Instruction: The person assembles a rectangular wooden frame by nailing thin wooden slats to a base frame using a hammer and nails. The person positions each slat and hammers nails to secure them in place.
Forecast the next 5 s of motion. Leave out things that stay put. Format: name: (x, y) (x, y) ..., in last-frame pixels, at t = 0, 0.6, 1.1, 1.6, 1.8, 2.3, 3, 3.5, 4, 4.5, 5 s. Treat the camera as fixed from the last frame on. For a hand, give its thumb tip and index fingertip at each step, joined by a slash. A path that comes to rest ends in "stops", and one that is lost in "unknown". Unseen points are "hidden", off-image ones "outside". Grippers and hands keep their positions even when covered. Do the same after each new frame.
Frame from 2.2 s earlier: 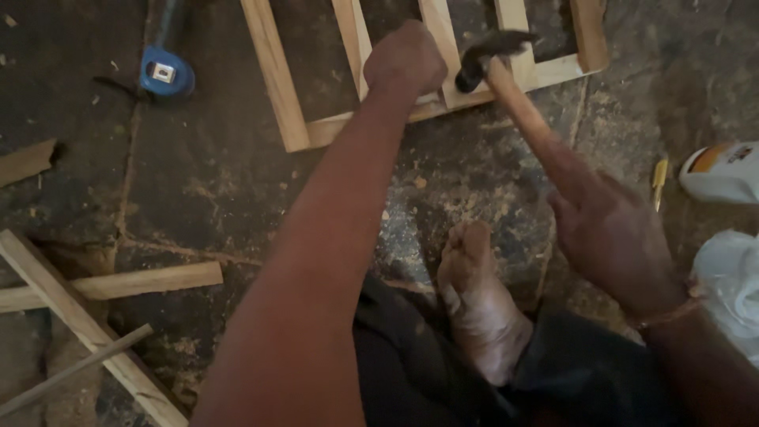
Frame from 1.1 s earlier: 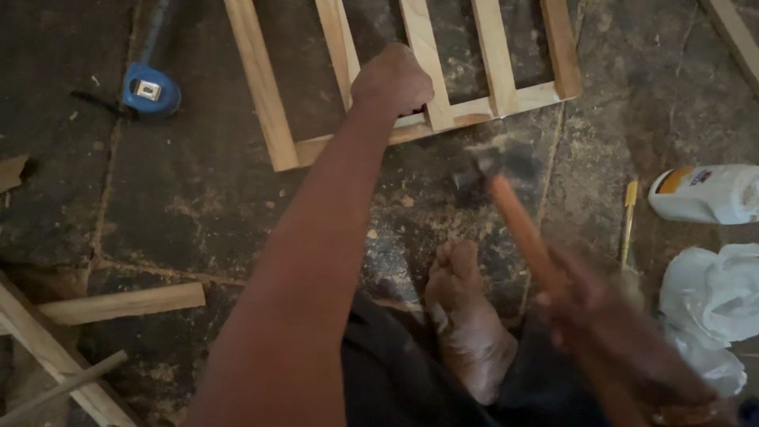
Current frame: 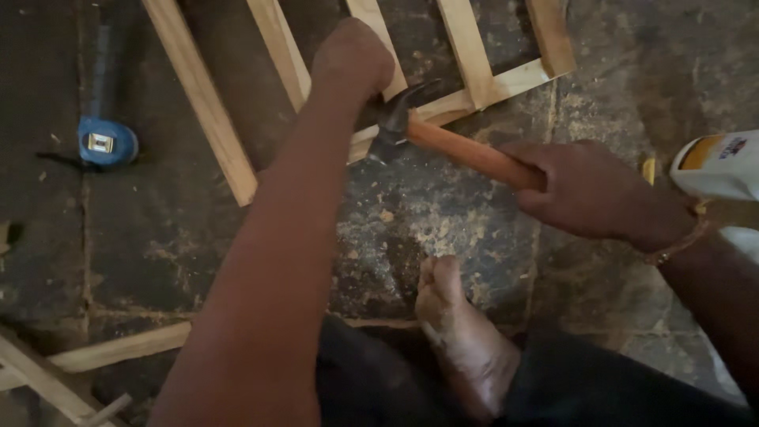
claw hammer with wooden handle: (498, 164) (527, 181) (594, 185) (543, 158) (530, 172) (545, 174) (532, 176) (514, 139) (505, 136) (517, 149) (518, 163)
left hand: (374, 56)/(364, 54) (368, 50)/(352, 42) (384, 81)/(374, 51) (404, 136)/(379, 79) (404, 132)/(367, 95) (406, 129)/(374, 107) (404, 131)/(367, 105) (400, 131)/(367, 72) (399, 129)/(374, 77) (399, 129)/(377, 78) (403, 130)/(360, 75)
right hand: (511, 198)/(494, 147) (550, 215)/(538, 168) (586, 243)/(623, 176) (547, 205)/(563, 132) (534, 215)/(549, 141) (536, 214)/(558, 141) (525, 214)/(543, 142) (517, 183)/(517, 124) (510, 178)/(498, 118) (531, 182)/(508, 134) (489, 146)/(468, 129)

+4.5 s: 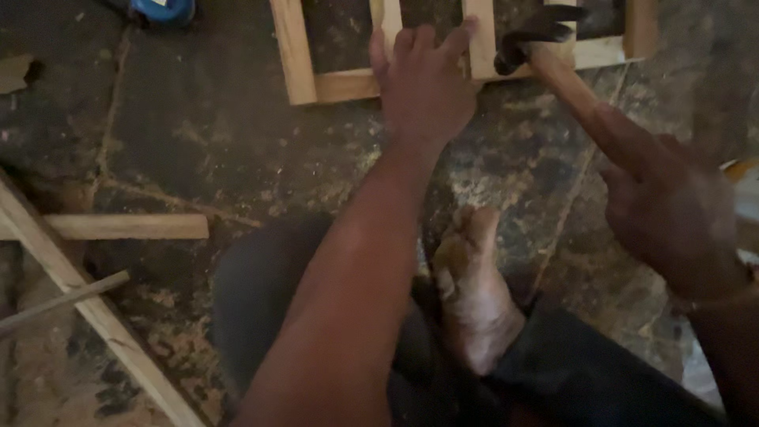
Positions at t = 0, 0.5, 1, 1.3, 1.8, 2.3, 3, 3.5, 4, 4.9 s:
claw hammer with wooden handle: (602, 125) (613, 135) (559, 154) (553, 157) (562, 162) (608, 131) (632, 227) (601, 186) (587, 243) (627, 24)
left hand: (471, 80)/(471, 15) (477, 81)/(456, 6) (468, 79)/outside (465, 78)/(468, 8) (464, 83)/(471, 15) (464, 74)/(468, 8) (465, 73)/(468, 10) (467, 75)/(469, 12) (471, 78)/(469, 9) (471, 80)/(468, 26)
right hand: (602, 162)/(602, 106) (595, 108)/(563, 90) (552, 96)/(525, 123) (539, 108)/(524, 133) (546, 121)/(531, 151) (556, 126)/(554, 126) (605, 241)/(625, 237) (591, 240)/(603, 242) (567, 278)/(577, 267) (685, 70)/(652, 4)

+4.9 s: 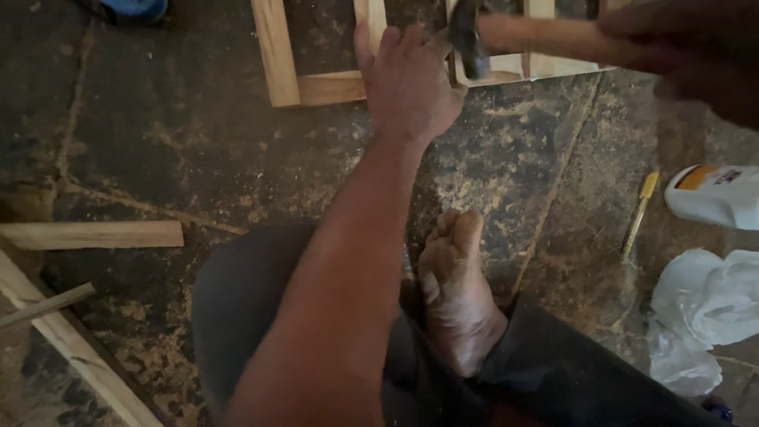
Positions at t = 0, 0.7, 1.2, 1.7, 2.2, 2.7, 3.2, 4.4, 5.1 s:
claw hammer with wooden handle: (599, 42) (597, 16) (628, 6) (603, 117) (574, 138) (570, 149) (547, 141) (586, 132) (612, 127)
left hand: (453, 86)/(452, 32) (454, 82)/(455, 33) (452, 80)/(453, 16) stops
right hand: (647, 86)/(623, 24) (637, 94)/(632, 19) (636, 99)/(635, 23) (585, 176)/(621, 110) (561, 189)/(596, 132) (551, 196)/(589, 137) (553, 191)/(564, 142) (566, 184)/(600, 129) (571, 181)/(611, 130)

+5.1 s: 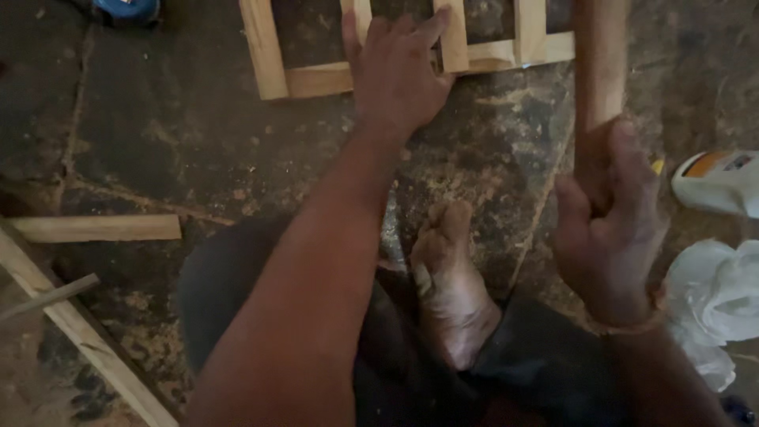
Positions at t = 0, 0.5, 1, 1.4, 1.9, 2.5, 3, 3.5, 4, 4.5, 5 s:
claw hammer with wooden handle: (599, 119) (527, 151) (503, 271) (517, 285) (510, 300) (510, 300) (510, 300) (510, 300) (510, 293) (553, 210) (532, 161)
small metal nail: hidden hidden hidden hidden hidden hidden (575, 154) (457, 72) (456, 77) (459, 76) hidden
left hand: (439, 76)/(437, 18) (442, 78)/(439, 11) (443, 113)/(430, 32) (440, 136)/(442, 91) (465, 165)/(460, 136) (461, 179)/(454, 169) (587, 176)/(582, 143) (465, 51)/(465, 49) (461, 58)/(462, 54) (460, 68)/(460, 60) (447, 66)/(443, 59)
right hand: (555, 175)/(589, 122) (540, 194)/(559, 141) (504, 300)/(520, 255) (521, 300)/(534, 252) (602, 280)/(596, 268) (587, 231)/(599, 236) (591, 158)/(554, 143) (532, 207)/(533, 202) (517, 299)/(504, 282) (555, 267)/(596, 205) (534, 211)/(553, 152)

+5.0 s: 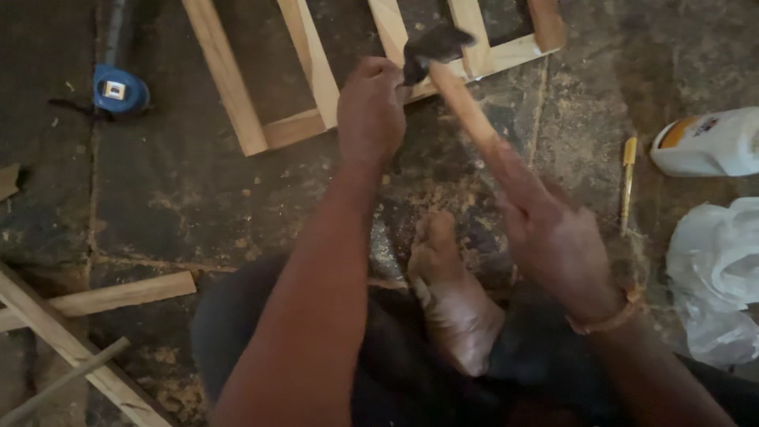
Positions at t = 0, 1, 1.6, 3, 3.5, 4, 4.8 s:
claw hammer with wooden handle: (498, 154) (515, 150) (489, 156) (504, 275) (514, 279) (511, 277) (514, 270)
left hand: (404, 88)/(399, 83) (397, 99)/(391, 49) (396, 99)/(398, 54) (375, 91)/(362, 45) (454, 97)/(467, 56) (459, 90)/(456, 70) (605, 26)/(594, 25)
right hand: (501, 199)/(501, 143) (508, 203)/(522, 145) (495, 201)/(495, 148) (517, 295)/(516, 254) (516, 276)/(517, 258) (514, 273)/(518, 260) (527, 274)/(533, 263)

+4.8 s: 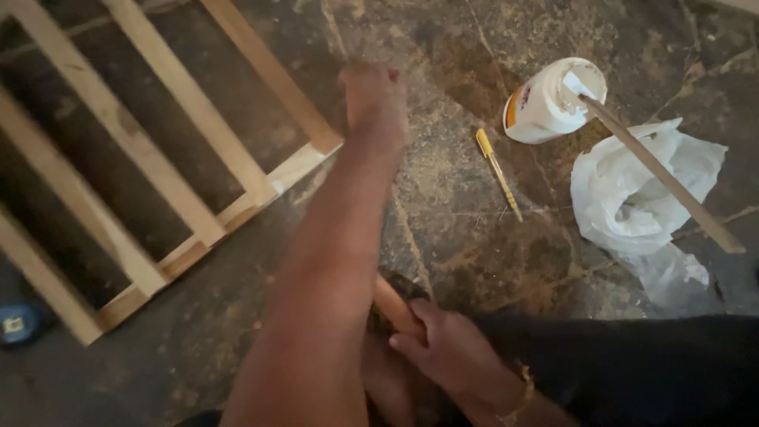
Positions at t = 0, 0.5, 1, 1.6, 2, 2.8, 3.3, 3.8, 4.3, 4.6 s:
claw hammer with wooden handle: (409, 323) (421, 317) (396, 307) (405, 344) (397, 326) (379, 352) (282, 267) (297, 248) (335, 308) (359, 350)
small metal nail: hidden hidden hidden hidden (231, 227) (231, 211) (236, 205) hidden hidden hidden
left hand: (393, 66)/(387, 67) (418, 78)/(407, 76) (474, 227)/(471, 225) (411, 236)/(400, 234) (222, 212)/(229, 202) (226, 201)/(222, 197) (234, 203)/(202, 181) (234, 204)/(197, 178) (214, 198)/(183, 169) (232, 173)/(216, 164)
right hand: (393, 338)/(409, 316) (403, 329)/(427, 319) (418, 321)/(408, 321) (398, 364)/(405, 330) (394, 354)/(395, 340) (361, 390)/(379, 360) (305, 312)/(278, 256) (320, 290)/(299, 244) (331, 318)/(325, 258) (338, 364)/(370, 306)

